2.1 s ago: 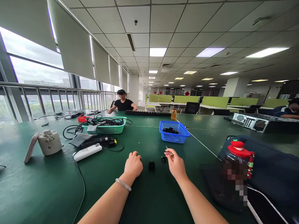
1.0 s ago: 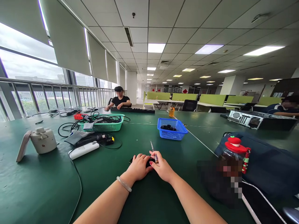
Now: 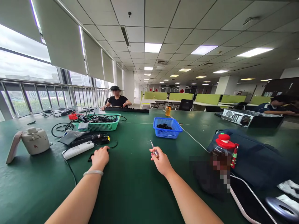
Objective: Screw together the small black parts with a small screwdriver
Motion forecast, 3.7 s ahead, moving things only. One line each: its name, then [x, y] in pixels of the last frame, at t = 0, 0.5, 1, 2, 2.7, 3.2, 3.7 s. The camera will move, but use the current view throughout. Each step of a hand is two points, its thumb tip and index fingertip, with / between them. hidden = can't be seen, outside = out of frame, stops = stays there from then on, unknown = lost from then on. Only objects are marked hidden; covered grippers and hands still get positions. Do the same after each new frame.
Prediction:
left hand: [106, 152]/[110, 149] [95, 150]/[98, 147] [100, 149]/[102, 146] [84, 146]/[88, 143] [89, 144]/[87, 141] [88, 146]/[91, 144] [90, 149]/[93, 146]

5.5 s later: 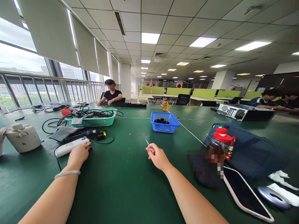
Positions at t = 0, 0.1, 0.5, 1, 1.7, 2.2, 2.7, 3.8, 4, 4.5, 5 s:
small screwdriver: [150, 147] [151, 147] [151, 147] [151, 148] [150, 148] [150, 148] [149, 148] [150, 153] [150, 152] [150, 152] [147, 154]
small black plastic assembly: hidden hidden hidden hidden hidden [91, 145] [90, 147] [141, 153] [142, 154] [140, 154] [140, 153]
right hand: [148, 150]/[148, 151] [148, 151]/[148, 151] [148, 151]/[148, 151] [148, 151]/[148, 151] [148, 151]/[147, 152] [147, 151]/[147, 152] [147, 151]/[146, 152] [145, 149]/[146, 157] [148, 147]/[147, 156] [149, 147]/[148, 155] [144, 152]/[146, 160]

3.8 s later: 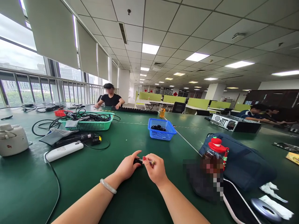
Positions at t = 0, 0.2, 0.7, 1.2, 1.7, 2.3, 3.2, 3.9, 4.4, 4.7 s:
small screwdriver: [148, 161] [148, 161] [147, 161] [144, 163] [138, 171] [136, 173] [150, 159] [147, 161] stops
left hand: [140, 164]/[142, 151] [140, 164]/[142, 152] [139, 165]/[140, 152] [138, 164]/[141, 152] [134, 168]/[141, 159] [136, 168]/[141, 159] [138, 166]/[142, 160] stops
right hand: [144, 157]/[144, 166] [146, 155]/[144, 164] [148, 155]/[146, 163] [142, 160]/[143, 169] [133, 168]/[137, 174] [132, 167]/[135, 174] [148, 153]/[145, 164] [146, 155]/[147, 164] [141, 159]/[141, 165] [144, 158]/[144, 166]

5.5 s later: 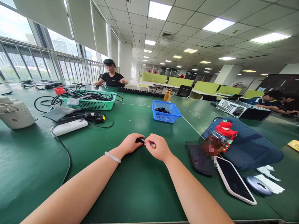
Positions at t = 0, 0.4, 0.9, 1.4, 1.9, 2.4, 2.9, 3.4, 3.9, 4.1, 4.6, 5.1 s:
small screwdriver: [149, 144] [152, 139] [149, 142] [140, 148] [144, 144] [146, 142] [146, 143] [147, 143] [146, 145] [145, 147] [146, 146] [147, 145]
right hand: [146, 142]/[145, 146] [150, 136]/[149, 145] [147, 140]/[145, 146] [143, 150]/[136, 149] [141, 144]/[141, 146] [144, 140]/[144, 143] [143, 142]/[143, 145] [143, 141]/[145, 147] [141, 142]/[145, 149] [138, 146]/[143, 151] [141, 143]/[145, 150] [143, 142]/[147, 150]

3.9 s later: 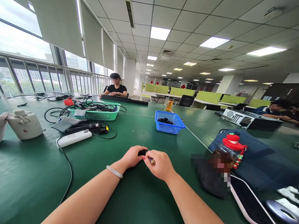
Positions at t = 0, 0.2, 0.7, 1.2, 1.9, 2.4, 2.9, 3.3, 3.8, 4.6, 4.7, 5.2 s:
small screwdriver: [150, 159] [149, 161] [150, 160] [151, 159] [148, 164] [154, 156] [155, 153] [154, 154] [153, 154] [154, 156] stops
right hand: [145, 156]/[148, 163] [142, 161]/[147, 166] [145, 156]/[149, 165] [147, 156]/[151, 164] [143, 161]/[146, 167] [148, 152]/[150, 159] [151, 148]/[152, 157] [150, 151]/[151, 158] [148, 154]/[148, 156] [149, 154]/[151, 159] stops

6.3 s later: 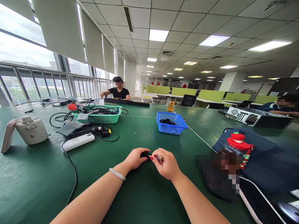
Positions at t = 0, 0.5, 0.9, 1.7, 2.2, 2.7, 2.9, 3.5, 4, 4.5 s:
small screwdriver: [157, 157] [157, 158] [155, 158] [156, 158] [151, 168] [149, 170] [150, 167] [154, 160] [163, 150] [161, 145]
right hand: [152, 156]/[153, 160] [152, 157]/[153, 161] [151, 157]/[152, 161] [151, 157]/[151, 161] [144, 163]/[148, 169] [143, 163]/[147, 169] [144, 163]/[147, 169] [150, 155]/[152, 163] [164, 143]/[161, 151] [163, 144]/[159, 144]

